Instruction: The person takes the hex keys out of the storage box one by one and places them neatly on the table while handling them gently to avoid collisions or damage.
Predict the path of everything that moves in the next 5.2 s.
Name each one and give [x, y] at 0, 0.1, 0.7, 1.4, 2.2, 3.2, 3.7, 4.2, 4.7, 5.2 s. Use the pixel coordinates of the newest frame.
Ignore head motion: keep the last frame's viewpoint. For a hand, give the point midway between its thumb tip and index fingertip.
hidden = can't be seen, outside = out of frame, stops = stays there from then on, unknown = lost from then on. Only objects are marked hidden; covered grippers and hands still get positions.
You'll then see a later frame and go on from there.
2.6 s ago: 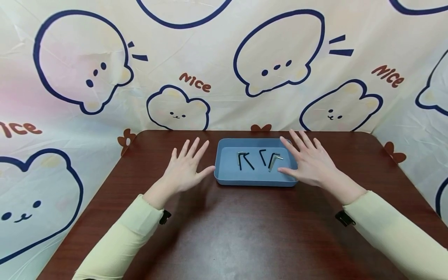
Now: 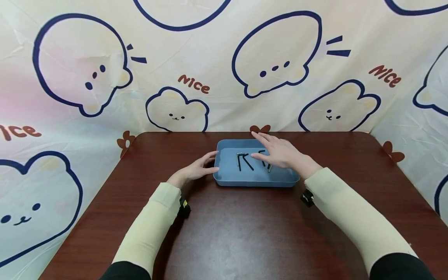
right hand: [247, 144] [247, 144] [244, 142] [242, 143] [236, 146] [237, 157] [238, 156] [236, 157] stops

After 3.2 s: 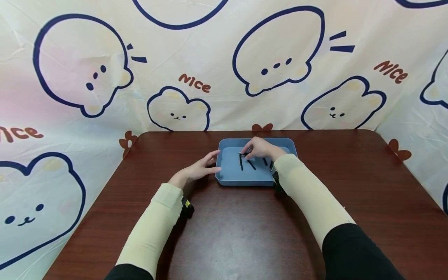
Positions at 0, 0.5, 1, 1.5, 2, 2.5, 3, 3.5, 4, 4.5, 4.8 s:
right hand: [239, 156] [240, 155] [238, 156] [237, 158] [236, 157] [235, 152] [234, 150] [233, 149] [230, 150] stops

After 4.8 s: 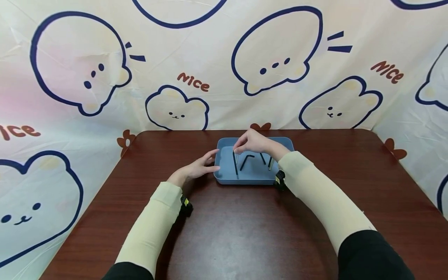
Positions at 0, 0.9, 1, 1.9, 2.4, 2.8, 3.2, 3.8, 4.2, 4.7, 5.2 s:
long black hex key: [235, 162] [229, 177] [228, 181] [223, 201] [221, 204] [222, 208] [222, 212] stops
right hand: [229, 151] [223, 168] [222, 171] [219, 188] [217, 193] [218, 196] [219, 199] stops

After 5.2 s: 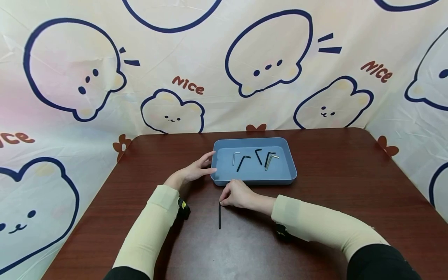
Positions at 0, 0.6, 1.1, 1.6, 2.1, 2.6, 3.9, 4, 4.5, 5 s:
right hand: [216, 203] [216, 203] [216, 197] [220, 178] [230, 160] [235, 152] [232, 151] [232, 152] [231, 155] [231, 159]

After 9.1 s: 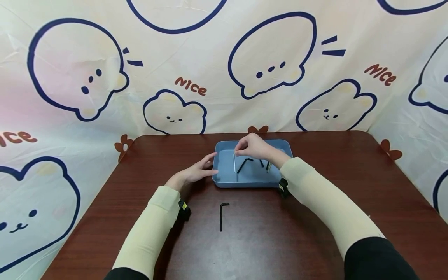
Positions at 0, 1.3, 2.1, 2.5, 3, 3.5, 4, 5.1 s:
silver hex key: [234, 162] [237, 179] [236, 189] [237, 194] [235, 197] [234, 203] [237, 214] [237, 215]
right hand: [230, 154] [232, 169] [232, 180] [232, 184] [231, 187] [230, 193] [232, 203] [232, 206]

